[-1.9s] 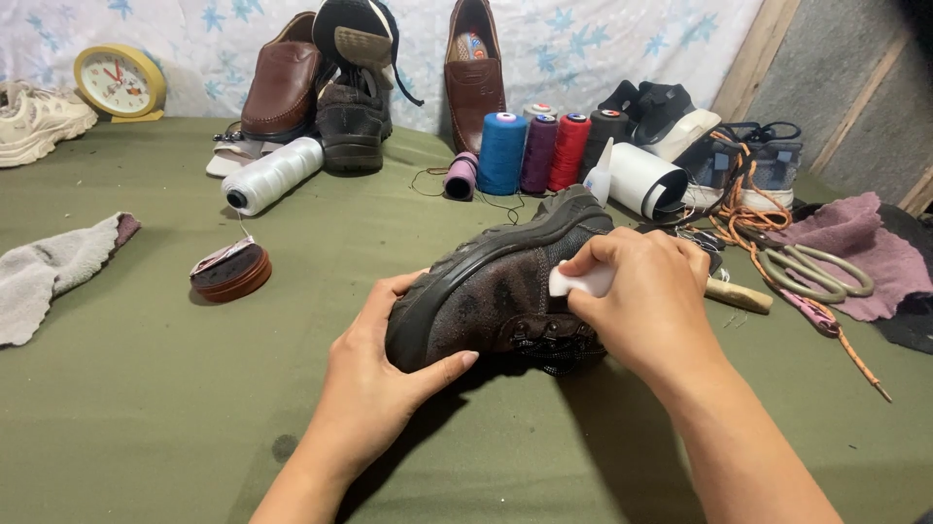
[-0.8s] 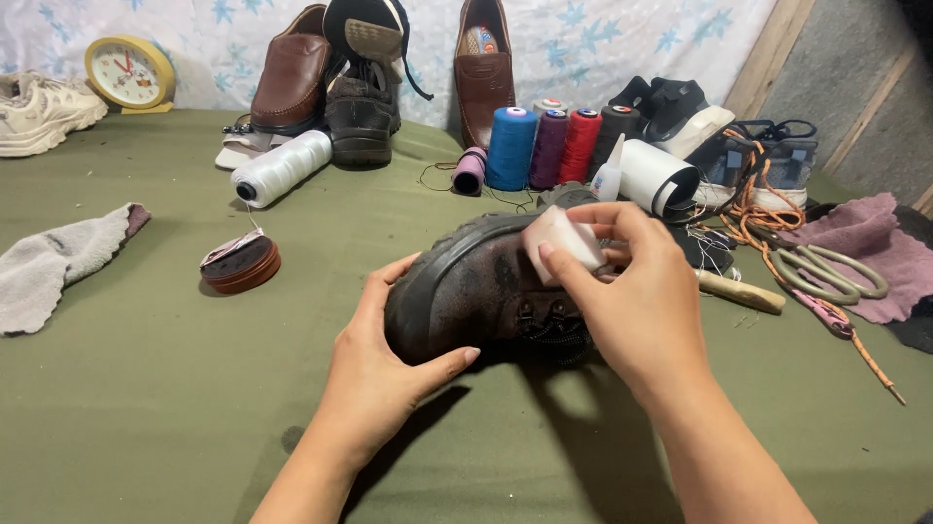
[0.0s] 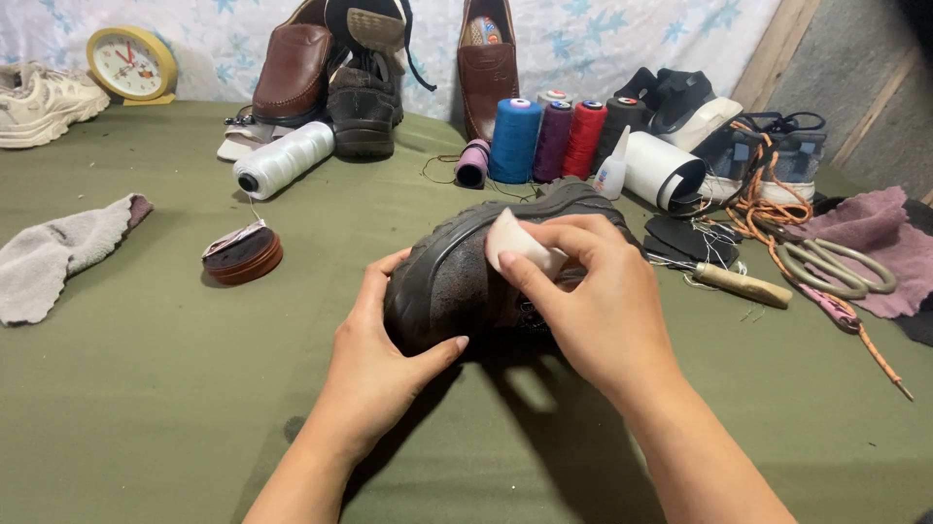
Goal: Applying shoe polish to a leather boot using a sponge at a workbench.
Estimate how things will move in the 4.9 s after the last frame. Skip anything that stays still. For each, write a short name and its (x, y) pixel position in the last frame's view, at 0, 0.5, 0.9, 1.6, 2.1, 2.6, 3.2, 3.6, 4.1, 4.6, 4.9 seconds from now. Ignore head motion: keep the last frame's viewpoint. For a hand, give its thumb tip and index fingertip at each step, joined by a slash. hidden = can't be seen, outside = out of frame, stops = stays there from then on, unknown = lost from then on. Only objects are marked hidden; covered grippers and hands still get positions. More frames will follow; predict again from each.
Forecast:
dark brown leather work boot: (484, 279) (476, 277) (471, 275) (502, 270) (504, 271) stops
white polishing sponge: (520, 245) (515, 245) (514, 252) (590, 219) (585, 231) (581, 238) (570, 244) (573, 242) (570, 229) (578, 253) (579, 252)
right hand: (516, 250)/(523, 225) (516, 255)/(520, 231) (519, 268)/(520, 241) (580, 217)/(584, 202) (565, 250)/(573, 228) (567, 257)/(582, 241) (553, 250)/(575, 236) (563, 248)/(578, 235) (557, 252)/(569, 220) (578, 278)/(579, 245) (579, 279)/(579, 244)

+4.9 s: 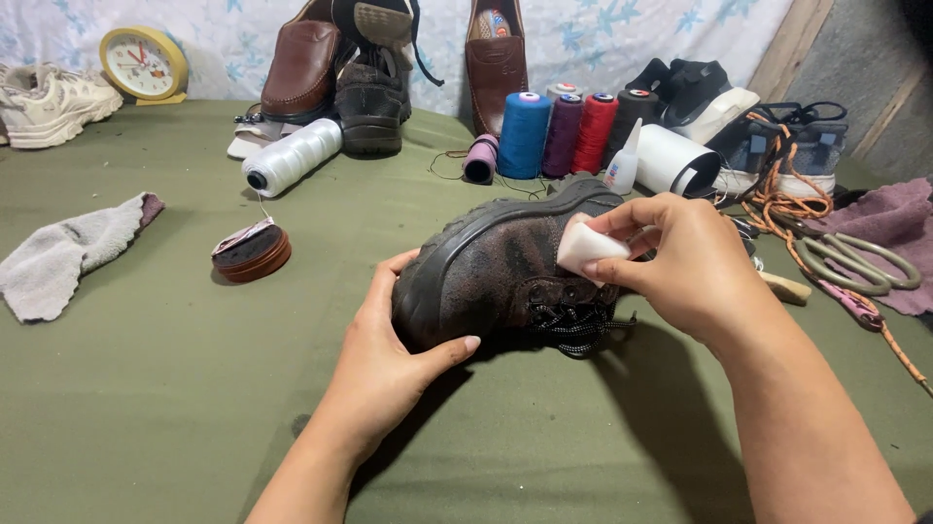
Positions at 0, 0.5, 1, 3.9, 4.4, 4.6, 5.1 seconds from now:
white polishing sponge: (589, 247) (591, 248) (593, 248) (589, 244) (593, 236) (637, 185) (586, 251)
right hand: (588, 275)/(588, 239) (589, 277)/(588, 242) (591, 277)/(591, 243) (590, 275)/(591, 232) (595, 256)/(603, 223) (640, 205)/(642, 167) (590, 267)/(588, 242)

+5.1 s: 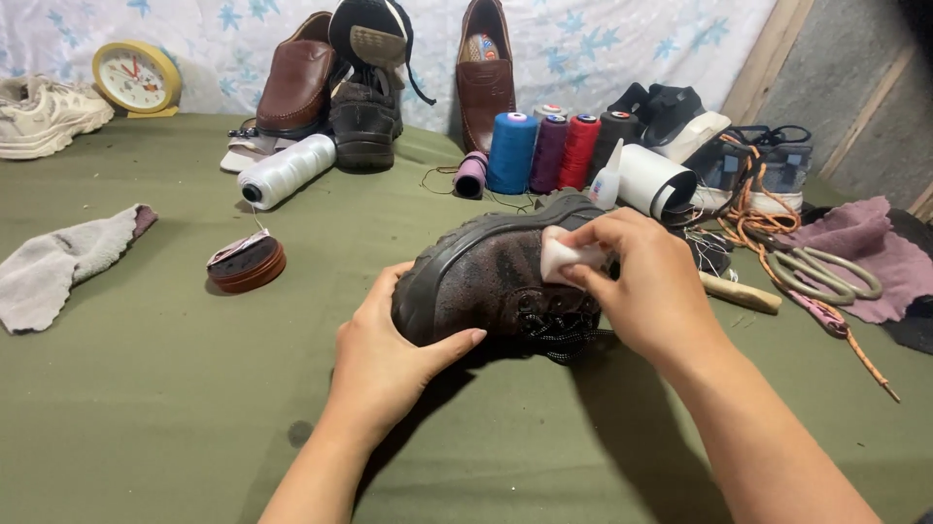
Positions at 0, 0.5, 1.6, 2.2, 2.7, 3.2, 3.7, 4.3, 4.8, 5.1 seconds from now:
dark brown leather work boot: (513, 284) (494, 281) (507, 253) (508, 253) (507, 252) (510, 251) (510, 250) (482, 273) (513, 252) (513, 261)
white polishing sponge: (569, 256) (531, 247) (506, 284) (505, 284) (503, 282) (504, 281) (504, 282) (524, 256) (620, 224) (559, 267)
left hand: (477, 338)/(428, 273) (477, 336)/(425, 274) (473, 340)/(429, 275) (476, 338)/(429, 276) (475, 337)/(430, 275) (476, 338)/(428, 275) (475, 338)/(428, 275) (477, 326)/(426, 270) (461, 273)/(476, 280) (441, 285)/(481, 282)
right hand: (573, 271)/(570, 248) (516, 267)/(531, 244) (481, 304)/(483, 262) (481, 301)/(482, 266) (483, 298)/(483, 267) (484, 299)/(485, 268) (483, 300)/(484, 267) (515, 276)/(512, 241) (607, 235)/(621, 208) (543, 284)/(541, 259)

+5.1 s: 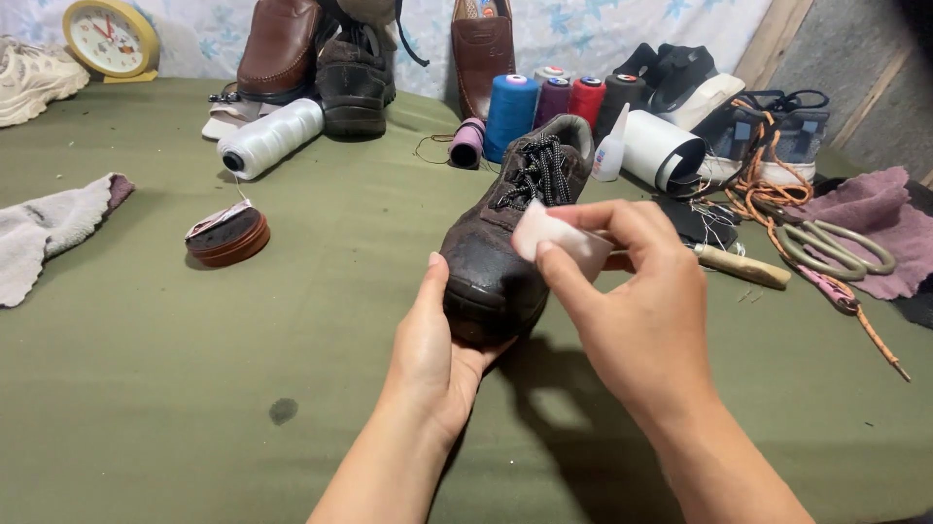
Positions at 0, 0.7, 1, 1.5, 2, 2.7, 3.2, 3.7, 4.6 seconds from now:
dark brown leather work boot: (510, 233) (503, 222) (509, 227) (509, 204) (479, 224) stops
white polishing sponge: (560, 240) (506, 282) (608, 283) (584, 216) (488, 193) (615, 175) (558, 116) (550, 144) (533, 185)
round shoe polish tin: (227, 236) (227, 236) (227, 236) (227, 236) (227, 236) (230, 235) (270, 114) (484, 127) (473, 123)
left hand: (433, 258)/(476, 256) (421, 262)/(481, 255) (472, 250)/(481, 259) (422, 219)/(487, 236) (444, 263)/(460, 321) (262, 257)/(150, 196) (328, 156)/(161, 42) (510, 180)/outside (532, 207)/(523, 128)
right hand: (543, 258)/(541, 231) (521, 312)/(487, 283) (614, 295)/(594, 268) (590, 239)/(596, 188) (483, 235)/(489, 184) (593, 205)/(642, 151) (561, 144)/(580, 109) (529, 176)/(563, 120) (545, 206)/(539, 150)

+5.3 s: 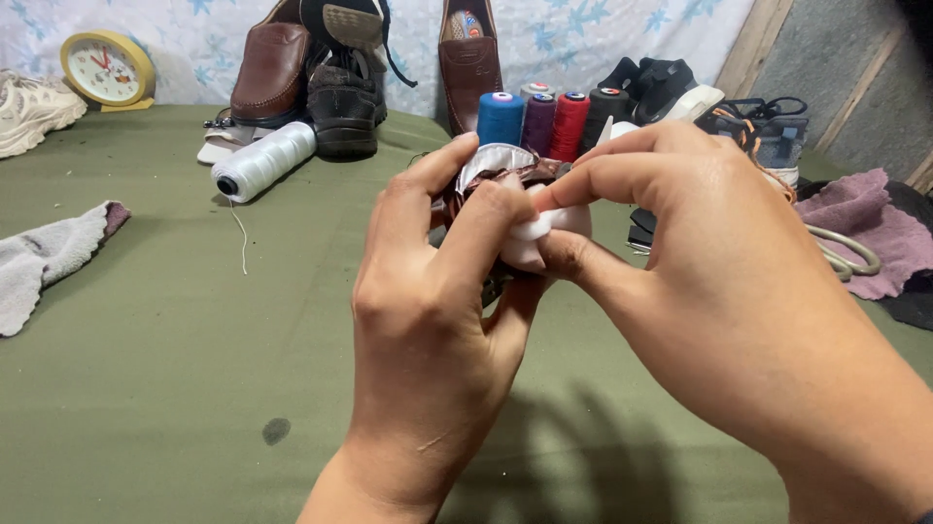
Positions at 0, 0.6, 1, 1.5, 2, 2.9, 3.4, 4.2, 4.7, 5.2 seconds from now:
dark brown leather work boot: (491, 285) (491, 285) (491, 285) (491, 285) (494, 233) (484, 264) (482, 258) (476, 255) (464, 246) (471, 245)
white polishing sponge: (542, 230) (529, 242) (728, 134) (734, 164) (723, 171) (594, 214) (581, 208) (613, 180) (557, 198) (548, 197)
round shoe polish tin: (499, 182) (505, 280) (220, 225) (136, 293) stops
left hand: (540, 247)/(526, 208) (538, 283)/(509, 210) (272, 241)/(164, 176) (171, 250)/(29, 226) (472, 272)/(387, 223) (454, 346)/(429, 264) (459, 347)/(433, 262) (471, 346)/(430, 265) (472, 332)/(424, 258) (466, 326)/(425, 259)
right hand: (539, 246)/(534, 229) (539, 245)/(536, 240) (771, 135)/(762, 139) (766, 183)/(739, 189) (757, 192)/(740, 194) (611, 246)/(602, 215) (586, 211)/(578, 217) (617, 191)/(623, 161) (547, 193)/(550, 198) (549, 211)/(548, 202)

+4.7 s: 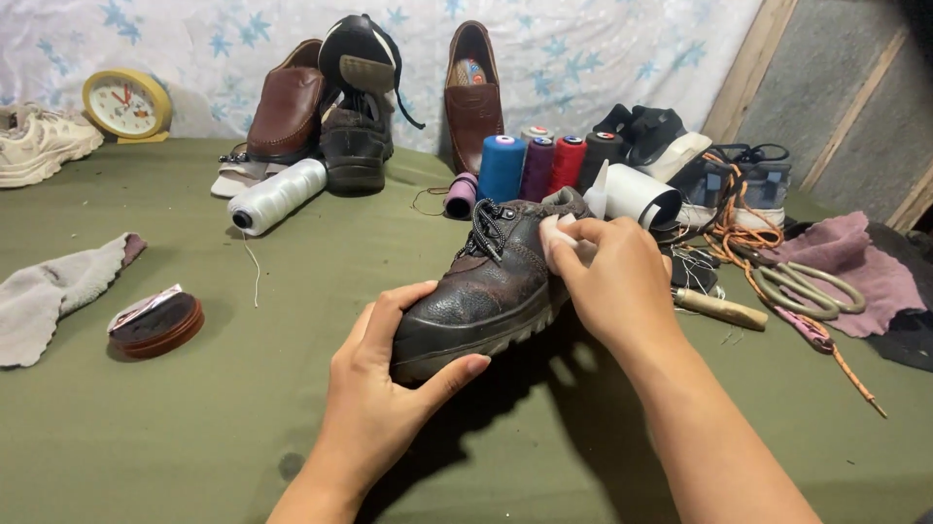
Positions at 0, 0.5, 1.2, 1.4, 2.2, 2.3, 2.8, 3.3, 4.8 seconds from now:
white polishing sponge: (561, 237) (553, 235) (588, 248) (608, 238) (596, 238) (574, 251) (601, 241) (594, 225) (575, 236)
right hand: (552, 233)/(554, 237) (554, 248)/(553, 240) (573, 234)/(581, 244) (594, 242)/(607, 225) (580, 250)/(580, 235) (564, 256)/(568, 241) (586, 245)/(596, 229) (582, 237)/(589, 218) (562, 250)/(570, 223)

